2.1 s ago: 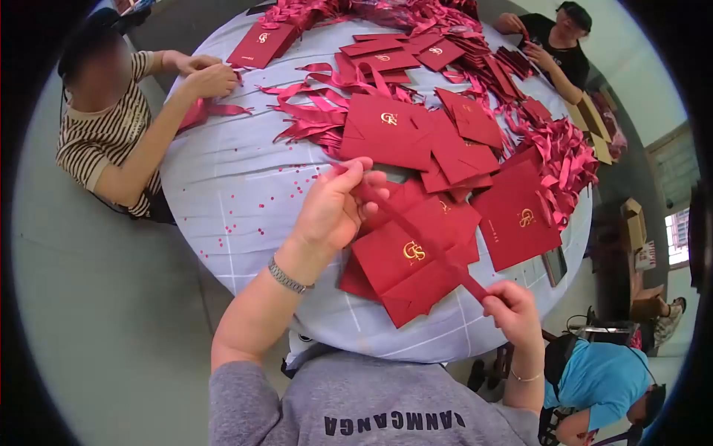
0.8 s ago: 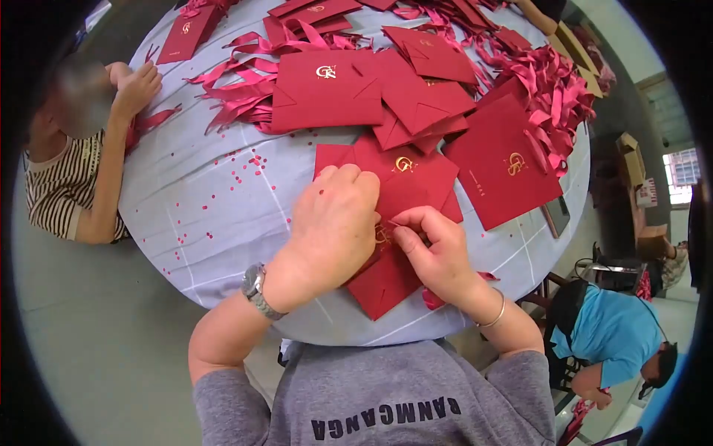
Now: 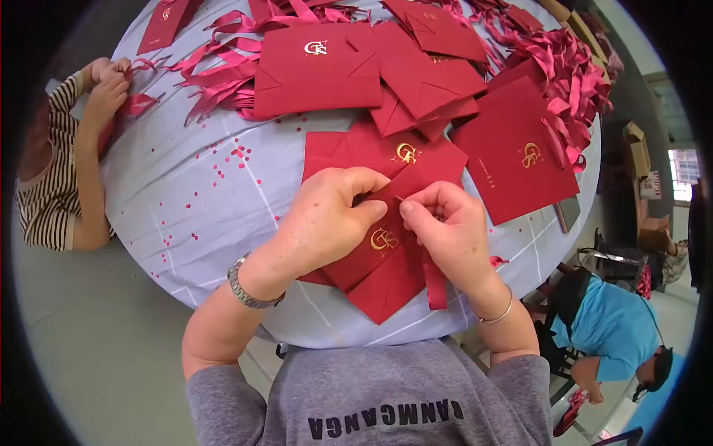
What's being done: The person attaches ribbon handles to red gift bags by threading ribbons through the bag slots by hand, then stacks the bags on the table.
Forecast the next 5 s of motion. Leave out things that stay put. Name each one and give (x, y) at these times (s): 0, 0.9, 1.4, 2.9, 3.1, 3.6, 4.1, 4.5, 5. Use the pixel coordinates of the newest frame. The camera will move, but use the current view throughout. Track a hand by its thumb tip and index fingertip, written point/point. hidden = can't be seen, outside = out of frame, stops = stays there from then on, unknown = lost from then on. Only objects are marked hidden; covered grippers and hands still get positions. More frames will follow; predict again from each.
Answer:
red satin ribbon: (436, 285) (432, 276) (433, 283) (432, 290) (431, 295) (430, 299) stops
red gift bag with gold logo: (382, 246) (385, 247) (383, 244) (385, 251) (384, 253) (383, 253) (379, 257) (380, 260) (382, 263)
left hand: (379, 209)/(383, 193) (375, 205)/(379, 192) (375, 207)/(374, 189) (379, 212)/(372, 195) (379, 208)/(365, 200) stops
right hand: (403, 204)/(408, 206) (407, 190)/(410, 196) (395, 204)/(405, 204) (400, 206)/(407, 206) (399, 210)/(405, 207) (398, 218)/(406, 215) stops

